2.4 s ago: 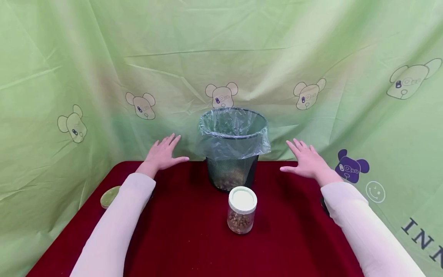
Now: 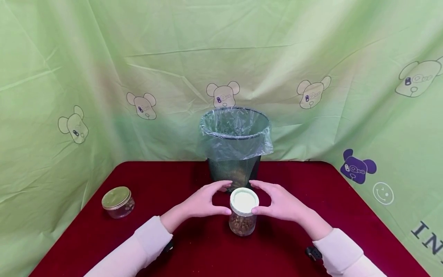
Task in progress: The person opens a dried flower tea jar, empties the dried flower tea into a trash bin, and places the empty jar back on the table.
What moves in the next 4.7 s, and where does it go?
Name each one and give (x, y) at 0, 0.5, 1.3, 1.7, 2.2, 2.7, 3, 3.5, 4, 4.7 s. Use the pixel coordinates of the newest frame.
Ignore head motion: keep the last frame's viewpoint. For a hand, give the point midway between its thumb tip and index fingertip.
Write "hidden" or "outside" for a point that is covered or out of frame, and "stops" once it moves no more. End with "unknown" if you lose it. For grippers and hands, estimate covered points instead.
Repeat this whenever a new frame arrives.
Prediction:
left hand: (236, 198) (245, 203) (249, 202) stops
right hand: (255, 197) (251, 207) (248, 211) stops

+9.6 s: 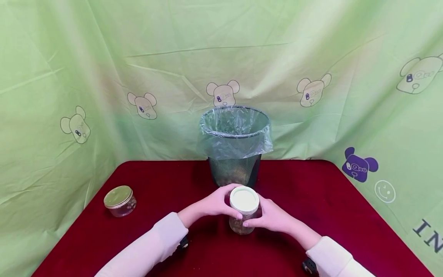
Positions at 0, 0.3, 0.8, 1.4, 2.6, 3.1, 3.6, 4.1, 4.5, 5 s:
pale green jar lid: (244, 200) (244, 200) (245, 199) (244, 199) (235, 183) (223, 177) (215, 179) (213, 183) (216, 189) (217, 194)
left hand: (249, 204) (249, 203) (251, 203) (251, 201) (239, 185) (226, 178) (220, 180) (218, 185) (221, 190) (221, 195)

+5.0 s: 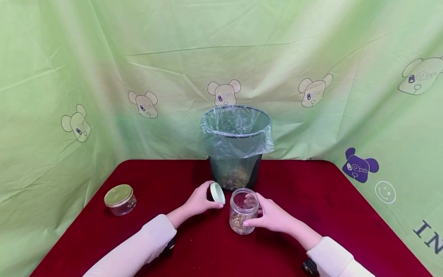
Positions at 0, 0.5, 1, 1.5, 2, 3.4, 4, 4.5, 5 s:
pale green jar lid: (217, 193) (214, 195) (211, 199) stops
left hand: (222, 194) (218, 198) (214, 203) (213, 203) (213, 204) (207, 141) (209, 123) stops

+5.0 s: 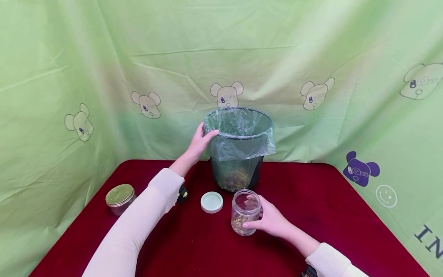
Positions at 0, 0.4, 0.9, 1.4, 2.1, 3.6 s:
clear plastic tea jar: (246, 213) (255, 199) (278, 171) (296, 138) (291, 112) (278, 101)
right hand: (249, 213) (258, 199) (282, 170) (300, 137) (295, 110) (282, 102)

